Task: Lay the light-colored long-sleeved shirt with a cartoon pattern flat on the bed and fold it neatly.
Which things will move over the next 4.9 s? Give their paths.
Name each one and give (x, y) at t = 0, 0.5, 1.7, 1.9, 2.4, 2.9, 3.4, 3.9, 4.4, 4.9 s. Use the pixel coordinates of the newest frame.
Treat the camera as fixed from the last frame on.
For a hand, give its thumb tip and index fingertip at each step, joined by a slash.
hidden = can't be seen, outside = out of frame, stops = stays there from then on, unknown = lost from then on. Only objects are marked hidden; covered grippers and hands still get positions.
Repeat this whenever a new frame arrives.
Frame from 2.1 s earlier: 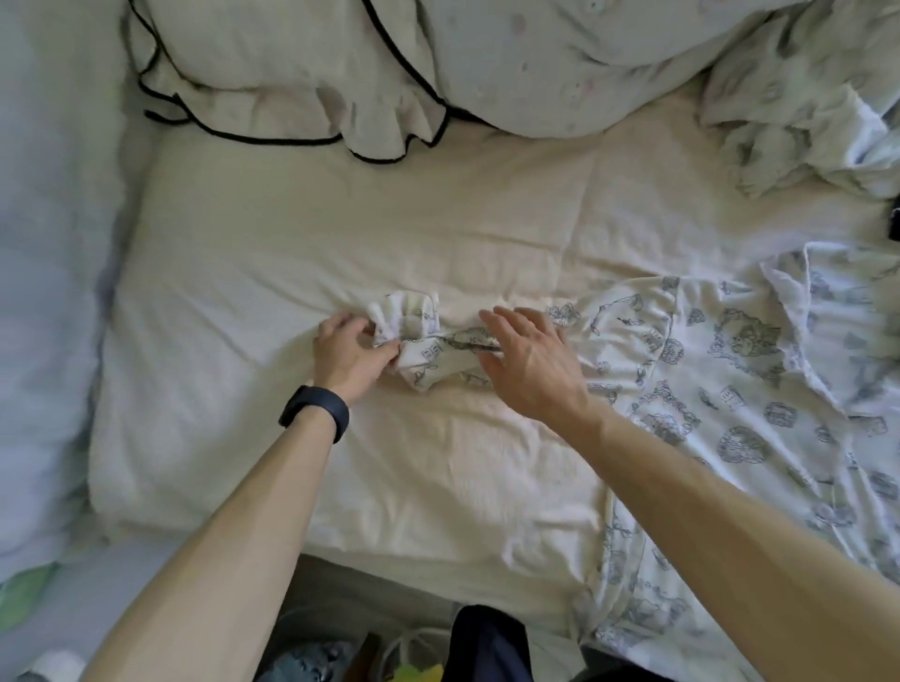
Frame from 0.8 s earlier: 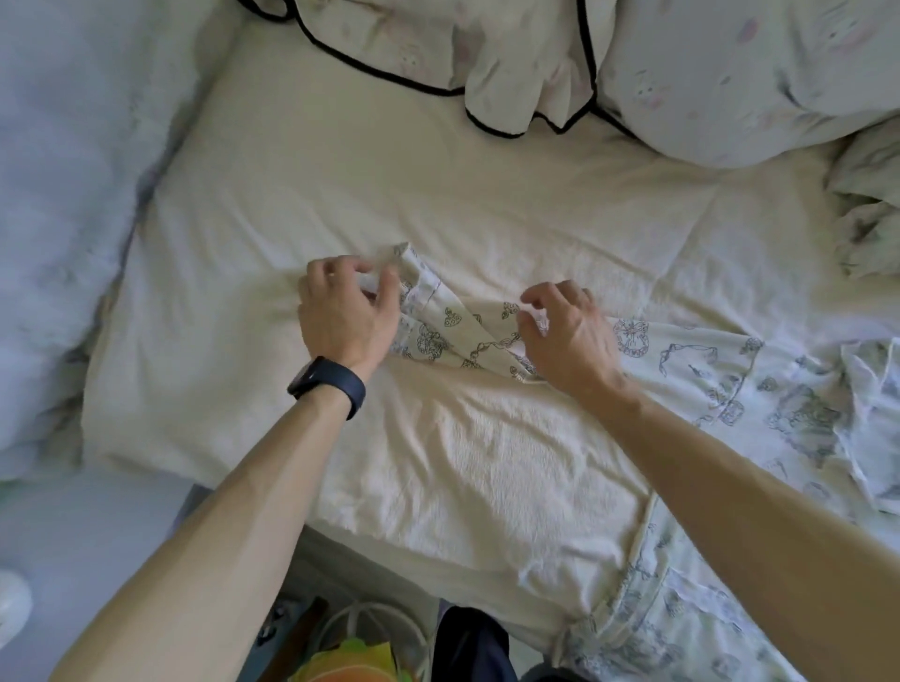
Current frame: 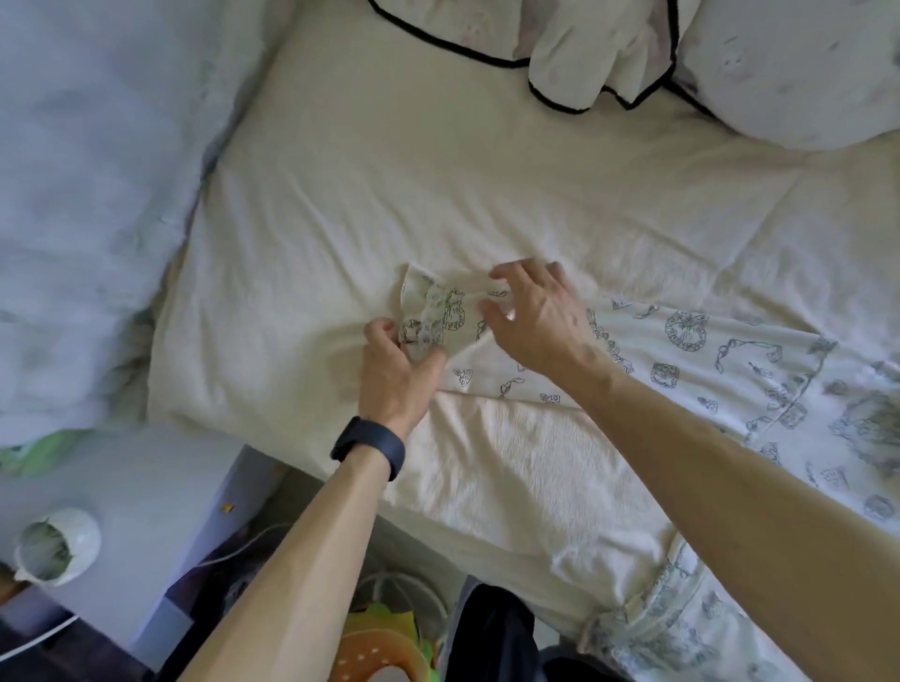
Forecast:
light long-sleeved shirt with cartoon pattern: (851, 478) outside (828, 562) (833, 590) (845, 615) (848, 615) (840, 596) (848, 616) (827, 583) (822, 574)
left hand: (439, 351)/(400, 331) (419, 276)/(411, 289) (644, 671)/(616, 655) outside outside outside outside/(571, 639) (590, 677)/(578, 674) (573, 670)/(552, 656) outside
right hand: (491, 302)/(501, 276) (475, 237)/(471, 211) outside outside outside outside outside outside outside outside

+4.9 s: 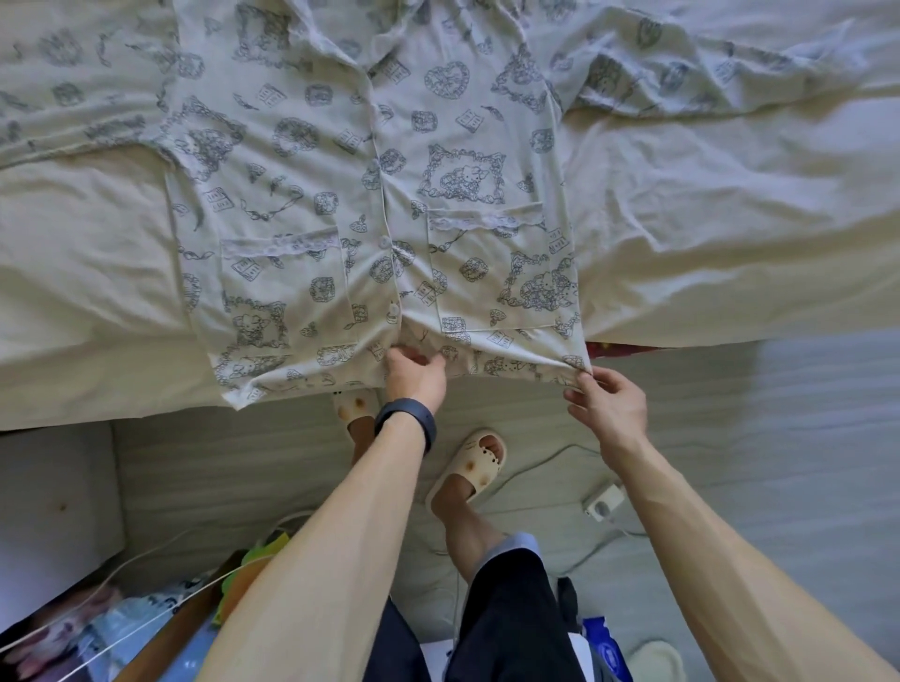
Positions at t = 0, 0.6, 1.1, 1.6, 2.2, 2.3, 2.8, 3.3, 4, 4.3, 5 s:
light long-sleeved shirt with cartoon pattern: (382, 183) (381, 190) (386, 194) (386, 194) (386, 177) (387, 174) (370, 133) (380, 161) (381, 131) (460, 56) (528, 11)
left hand: (438, 351)/(419, 352) (420, 380)/(403, 385) (412, 354)/(376, 313) (386, 289)/(399, 251) outside outside outside (380, 144)/(373, 90) (631, 100)/(640, 49) (749, 54)/(746, 21) (724, 45)/(702, 24)
right hand: (583, 372)/(578, 371) (584, 374)/(582, 374) (521, 332)/(532, 301) (431, 259)/(434, 248) outside outside outside (392, 147)/(404, 105) (802, 75)/(841, 86) (836, 91)/(824, 46) (855, 40)/(860, 81)

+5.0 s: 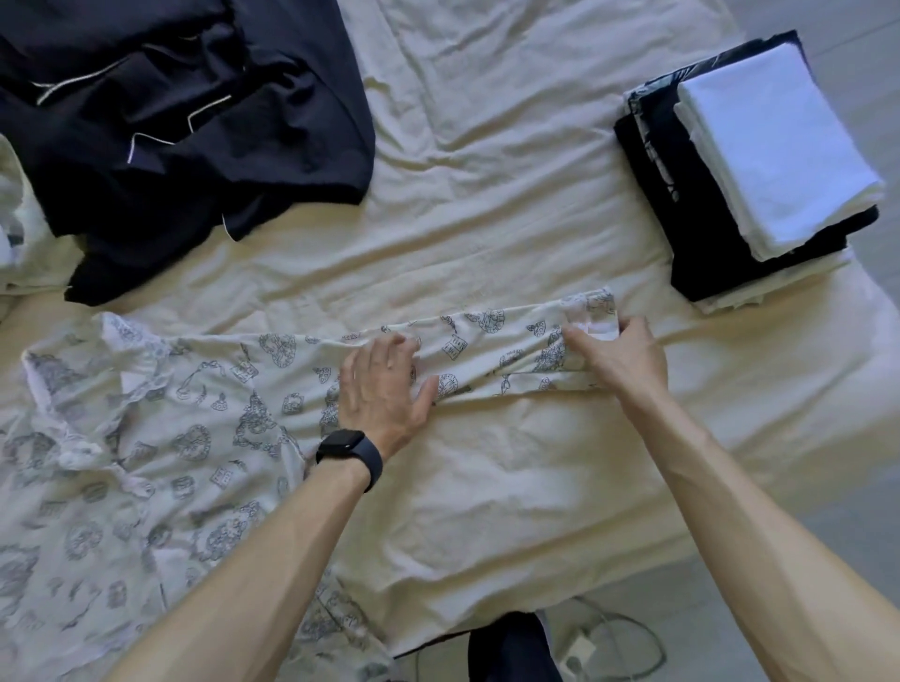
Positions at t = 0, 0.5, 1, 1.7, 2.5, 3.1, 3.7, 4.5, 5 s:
light long-sleeved shirt with cartoon pattern: (148, 541) (141, 554) (137, 529) (252, 517) (244, 502) (217, 518) (273, 537) (279, 516) (91, 574)
left hand: (432, 369)/(413, 342) (417, 389)/(410, 380) (501, 302)/(493, 260) (538, 261)/(533, 244) (561, 214)/(552, 189) (391, 331)/(381, 333) (474, 259)/(456, 233) (534, 225)/(528, 215) (333, 213)/(353, 218)
right hand: (568, 321)/(605, 328) (602, 302)/(617, 286) (526, 315)/(534, 295) (529, 299)/(550, 274) (608, 309)/(607, 294) (534, 249)/(539, 243) (558, 287)/(579, 282) (565, 278)/(572, 311) (423, 283)/(441, 316)

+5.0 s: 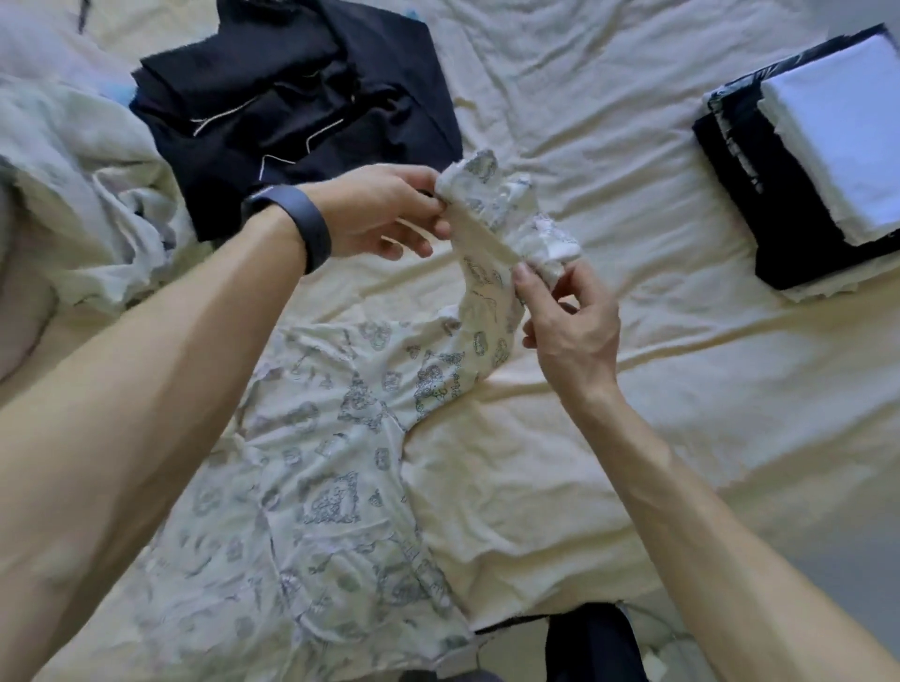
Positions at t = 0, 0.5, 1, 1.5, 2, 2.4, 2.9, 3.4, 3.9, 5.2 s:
light long-sleeved shirt with cartoon pattern: (267, 492) (153, 602) (215, 552) (229, 541) (230, 521) (225, 508) (238, 492) (229, 516) (215, 545) (215, 548)
left hand: (447, 207)/(467, 209) (141, 579)/(120, 568) (169, 638)/(157, 617) (223, 541)/(218, 513) (263, 611)/(259, 600) (288, 380)/(281, 370) (325, 336)/(316, 335) (237, 470)/(237, 464) (186, 600)/(170, 605) (176, 610)/(181, 608)
right hand: (529, 261)/(542, 292) (211, 615)/(209, 604) (255, 652)/(264, 608) (302, 515)/(326, 513) (354, 492)/(354, 486) (349, 443)/(361, 451) (369, 435)/(374, 448) (296, 526)/(313, 524) (195, 641)/(210, 665) (219, 656)/(220, 670)

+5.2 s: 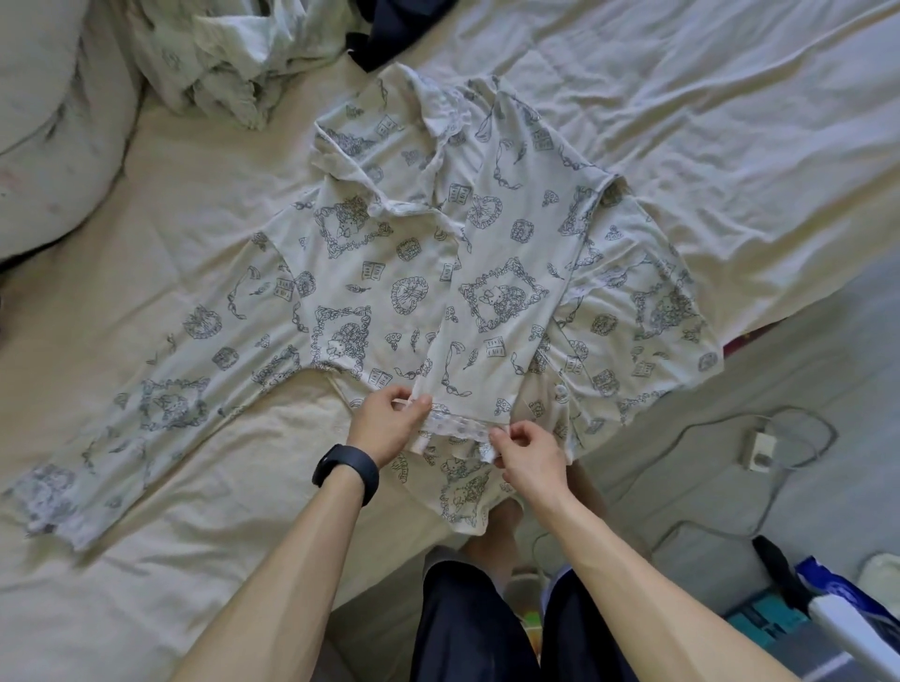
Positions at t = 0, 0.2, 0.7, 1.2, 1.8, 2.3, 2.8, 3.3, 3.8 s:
light long-sleeved shirt with cartoon pattern: (485, 288) (487, 291) (467, 280) (467, 280) (305, 390) (304, 371) (475, 290) (481, 287) (485, 288)
left hand: (429, 393)/(424, 399) (424, 402)/(405, 381) (499, 410)/(456, 368) (347, 465)/(291, 453) (79, 524)/(94, 538) (55, 468)/(36, 484) (561, 339)/(562, 319) (606, 364)/(601, 340) (367, 388)/(328, 364)
right hand: (491, 425)/(495, 440) (497, 426)/(512, 432) (485, 358)/(477, 306) (353, 416)/(311, 379) (32, 497)/outside (19, 368)/(15, 387) (547, 238)/(571, 267) (633, 273)/(617, 276) (390, 264)/(398, 246)

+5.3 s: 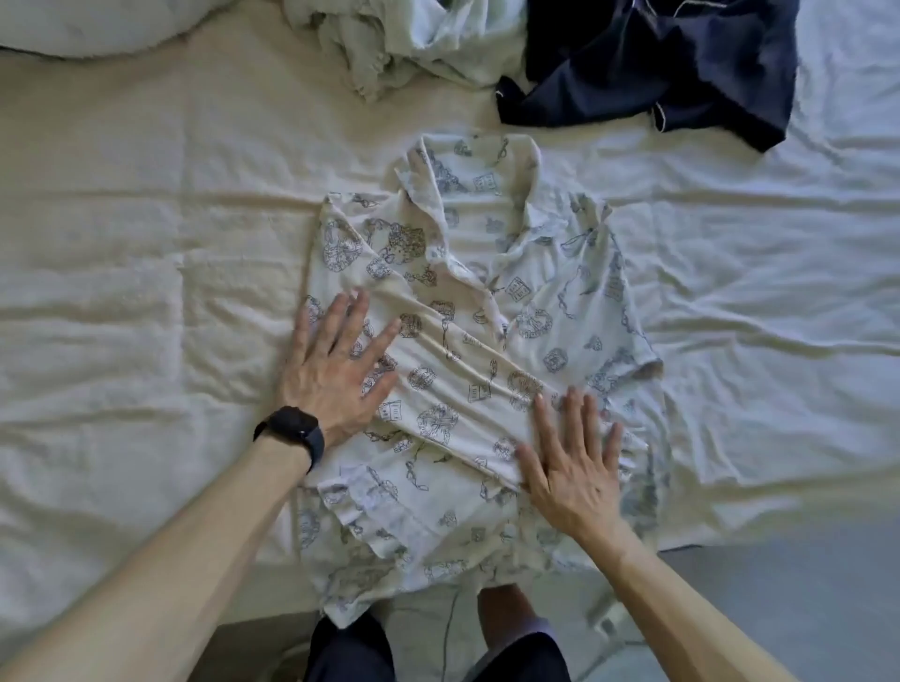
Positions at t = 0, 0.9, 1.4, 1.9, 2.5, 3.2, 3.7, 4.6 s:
light long-sleeved shirt with cartoon pattern: (471, 373) (487, 377) (515, 422) (575, 570) (554, 480) (493, 368) (491, 337) (484, 332)
left hand: (392, 367)/(386, 309) (360, 583)/(337, 590) (349, 675)/(344, 681) outside (270, 558)/(270, 549) (319, 283)/(292, 286) (297, 224)/(270, 223) (332, 459)/(310, 501)
right hand: (521, 440)/(543, 393) (636, 548)/(649, 544) (678, 598)/(671, 594) outside (827, 484)/(822, 454) (634, 278)/(646, 282) (655, 226)/(658, 228) (647, 416)/(656, 445)

